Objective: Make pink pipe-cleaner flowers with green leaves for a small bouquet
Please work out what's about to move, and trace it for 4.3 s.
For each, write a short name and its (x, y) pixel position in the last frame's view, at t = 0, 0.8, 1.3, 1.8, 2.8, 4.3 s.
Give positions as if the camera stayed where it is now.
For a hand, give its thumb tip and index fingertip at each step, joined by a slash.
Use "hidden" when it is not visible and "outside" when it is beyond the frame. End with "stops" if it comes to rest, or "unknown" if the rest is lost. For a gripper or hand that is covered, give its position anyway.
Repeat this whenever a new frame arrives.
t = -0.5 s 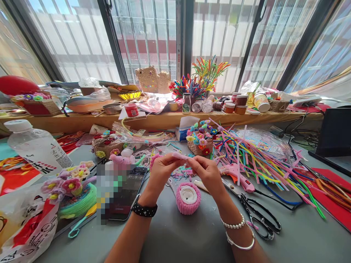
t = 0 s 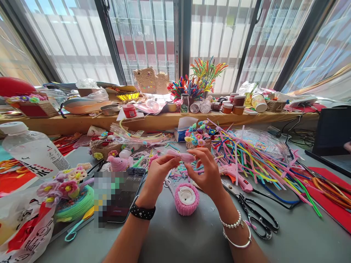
left hand: (181, 159)/(181, 159) (182, 160)/(184, 158) (185, 167)/(185, 169) (179, 157)/(178, 161) (181, 161)/(179, 167) (183, 162)/(184, 161)
right hand: (189, 164)/(187, 155) (190, 163)/(185, 162) (189, 166)/(190, 175) (182, 170)/(182, 159) (187, 165)/(184, 174) (192, 161)/(190, 162)

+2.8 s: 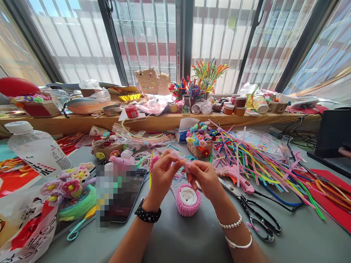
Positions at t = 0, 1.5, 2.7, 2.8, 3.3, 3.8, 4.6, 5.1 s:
folded pale pink pipe-cleaner leaf: (183, 162) (189, 160) (195, 159) (196, 160) (198, 159) (199, 151) (203, 148) (199, 149)
bunch of pink pipe-cleaner flowers: (155, 161) (155, 161) (155, 161) (155, 161) (155, 161) (158, 163) (161, 164) (151, 135)
left hand: (184, 161)/(181, 168) (185, 162)/(186, 162) (191, 165)/(189, 168) (193, 166)/(190, 171) (189, 165)/(194, 169) (176, 157)/(177, 159) (162, 170)/(155, 182) (156, 149)/(156, 153)
right hand: (189, 165)/(186, 174) (194, 161)/(192, 162) (199, 160)/(197, 161) (200, 159)/(197, 160) (204, 158)/(201, 159) (209, 154)/(207, 151) (209, 153)/(211, 147) (204, 156)/(203, 148)

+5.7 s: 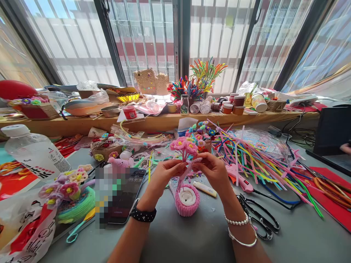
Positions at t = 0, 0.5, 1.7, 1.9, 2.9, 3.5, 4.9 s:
folded pale pink pipe-cleaner leaf: (189, 167) (188, 169) (188, 163) (189, 162) (190, 159) hidden hidden
bunch of pink pipe-cleaner flowers: (184, 147) (185, 148) (186, 147) (186, 146) (185, 146) (176, 148) (177, 145)
left hand: (187, 165)/(187, 166) (189, 165)/(191, 167) (187, 165)/(189, 166) (187, 163)/(190, 163) (188, 163)/(189, 162) (183, 160)/(185, 160) (182, 160)/(184, 157)
right hand: (195, 165)/(195, 161) (196, 163)/(195, 160) (197, 161)/(195, 160) (198, 160)/(197, 159) (198, 158)/(196, 154) (184, 166)/(183, 164) (184, 166)/(183, 169)

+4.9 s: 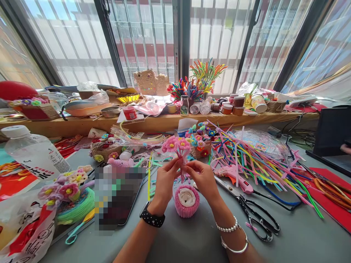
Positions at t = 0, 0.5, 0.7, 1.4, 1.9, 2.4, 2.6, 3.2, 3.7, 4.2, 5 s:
folded pale pink pipe-cleaner leaf: hidden hidden hidden hidden (193, 159) (176, 149) (172, 147) (174, 146) stops
bunch of pink pipe-cleaner flowers: (177, 146) (178, 148) (181, 146) (188, 146) (190, 148) (168, 139) (164, 137) (164, 137) (166, 137) stops
pile of multicolored pipe cleaners: (254, 161) (254, 161) (254, 161) (254, 161) (254, 161) (254, 161) (256, 162) (251, 151) (251, 152) (252, 155) (255, 154)
left hand: (182, 161)/(184, 158) (187, 163)/(189, 159) (188, 163)/(190, 160) (193, 166)/(195, 160) (195, 171)/(197, 173) (178, 160)/(179, 160) stops
right hand: (184, 167)/(183, 170) (183, 170)/(182, 172) (193, 164)/(190, 157) (193, 160)/(192, 159) (195, 159)/(195, 158) (211, 158)/(207, 155) (232, 150)/(232, 146) (255, 147)/(257, 148) (219, 144)/(216, 145) (222, 145)/(217, 143) (229, 140)/(230, 139)

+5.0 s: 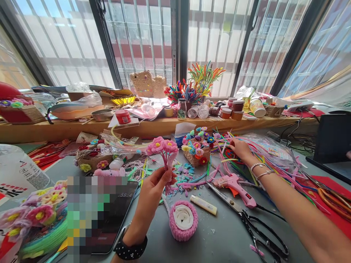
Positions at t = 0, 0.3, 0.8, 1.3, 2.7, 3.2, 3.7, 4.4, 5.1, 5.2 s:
folded pale pink pipe-cleaner leaf: (172, 159) (171, 158) (171, 158) (170, 158) (139, 157) (127, 162) (103, 163) (141, 164) (149, 167) (148, 166)
bunch of pink pipe-cleaner flowers: (162, 147) (162, 147) (161, 146) (161, 146) (126, 151) (115, 151) (91, 148) (143, 147) (153, 148) (151, 147)
long pale pink pipe cleaner: hidden hidden hidden hidden (212, 127) (140, 150) (127, 160) (169, 155) (176, 164) (175, 164)
pale pink pipe cleaner: hidden hidden hidden hidden (165, 182) (166, 178) (167, 175) (174, 153) (185, 155) (185, 155)
pile of multicolored pipe cleaners: (257, 163) (252, 161) (257, 161) (260, 164) (258, 172) stops
left hand: (173, 172)/(173, 171) (172, 172)/(173, 171) (172, 171)/(172, 170) (172, 171)/(172, 170) (148, 163)/(149, 168) (153, 165)/(146, 173) (137, 163)/(125, 175) (163, 175)/(151, 181) (169, 179)/(165, 183) (166, 177)/(163, 181)
right hand: (229, 146)/(229, 145) (234, 141)/(233, 143) (245, 135)/(243, 137) (250, 138)/(252, 139) (217, 148)/(216, 152) (157, 186)/(161, 194) (161, 179)/(166, 185) (165, 170)/(162, 173) (177, 159)/(179, 163) (181, 157)/(181, 160)

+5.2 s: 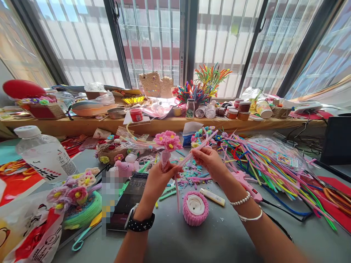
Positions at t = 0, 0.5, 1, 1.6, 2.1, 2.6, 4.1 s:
folded pale pink pipe-cleaner leaf: (165, 157) (132, 155) (152, 154) (185, 165) (186, 165) (174, 161) (174, 162)
bunch of pink pipe-cleaner flowers: (168, 141) (122, 140) (148, 139) (191, 150) (191, 150) (178, 147) (179, 149)
long pale pink pipe cleaner: (189, 156) (157, 139) (171, 147) hidden hidden hidden hidden
pale pink pipe cleaner: (198, 149) (158, 132) (174, 141) hidden hidden hidden hidden
pile of multicolored pipe cleaners: (264, 164) (264, 164) (264, 164) (264, 164) (264, 164) (265, 165) (274, 161)
left hand: (182, 167)/(178, 171) (157, 155)/(145, 167) (169, 160)/(164, 166) (181, 171)/(180, 171) (182, 171)/(179, 171) (173, 166)/(170, 168) (174, 167)/(170, 171)
right hand: (195, 150)/(194, 153) (237, 149)/(237, 150) (235, 162)/(236, 166) (232, 159)/(234, 162) (236, 156)/(235, 157) (271, 157)/(270, 157) (262, 159)/(264, 162)

